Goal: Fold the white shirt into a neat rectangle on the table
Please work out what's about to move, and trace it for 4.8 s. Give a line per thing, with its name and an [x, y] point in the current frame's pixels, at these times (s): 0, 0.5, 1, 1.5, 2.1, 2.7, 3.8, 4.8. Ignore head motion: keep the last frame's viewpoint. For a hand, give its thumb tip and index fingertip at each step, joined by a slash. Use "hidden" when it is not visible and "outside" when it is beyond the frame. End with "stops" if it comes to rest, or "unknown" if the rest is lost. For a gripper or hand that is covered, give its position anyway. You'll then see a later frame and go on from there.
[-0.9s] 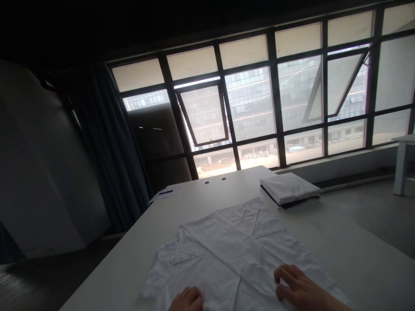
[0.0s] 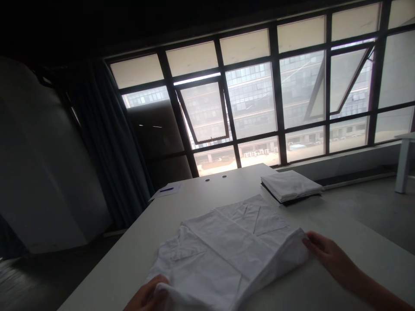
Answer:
white shirt: [227, 255] [226, 246] [226, 246] [226, 246] [229, 245] [226, 244] [227, 245] [225, 248]
right hand: [304, 241]/[305, 247] [290, 229]/[292, 233] [292, 229]/[295, 234] [295, 233]/[294, 231] [295, 231]/[294, 229] [294, 231]/[291, 228] [297, 234]/[292, 233] [285, 255]/[279, 236]

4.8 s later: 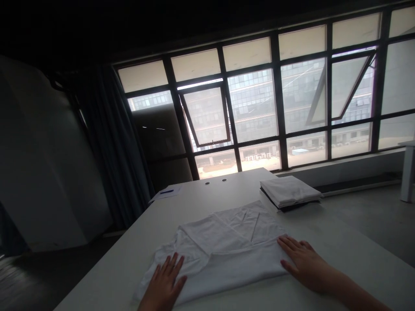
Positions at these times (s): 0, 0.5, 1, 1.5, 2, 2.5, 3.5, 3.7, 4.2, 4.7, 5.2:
white shirt: [222, 252] [228, 275] [232, 277] [233, 277] [236, 279] [237, 281] stops
right hand: [282, 262]/[276, 243] [289, 278]/[307, 292] [280, 232]/[276, 229] [274, 223]/[274, 223] [289, 229]/[287, 228] [316, 265]/[307, 263] [320, 268]/[315, 270] [320, 268]/[317, 270] [323, 269]/[320, 273] [259, 286]/[242, 263] [262, 272]/[257, 247]

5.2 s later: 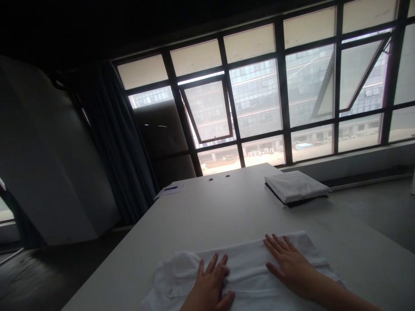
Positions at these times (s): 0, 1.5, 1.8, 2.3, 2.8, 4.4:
left hand: [229, 296]/[229, 276] [174, 257]/[178, 255] [172, 255]/[177, 249] [215, 272]/[204, 250] [241, 293]/[235, 256] [155, 274]/[161, 269]
right hand: [268, 267]/[262, 242] [280, 261]/[276, 238] [280, 260]/[276, 238] [289, 256]/[285, 236] [274, 274]/[266, 248] [219, 292]/[217, 262]

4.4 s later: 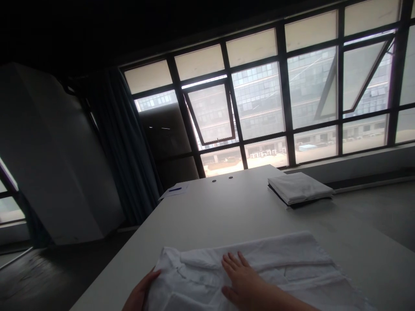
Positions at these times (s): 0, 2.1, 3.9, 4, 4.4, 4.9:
white shirt: [245, 277] [277, 277] [280, 274] [278, 272] [274, 272] [273, 271]
right hand: [225, 290]/[222, 262] [256, 302]/[260, 307] [319, 248]/[325, 251] [317, 247]/[325, 253] [306, 244]/[314, 249] [304, 240]/[305, 239]

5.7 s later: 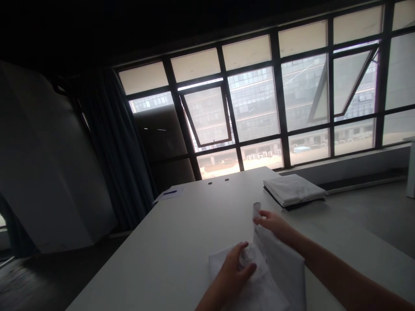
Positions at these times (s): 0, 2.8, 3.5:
white shirt: [263, 272] [234, 274] [242, 254]
left hand: [255, 268]/[247, 244] [219, 281]/[219, 256] [220, 288]/[233, 274]

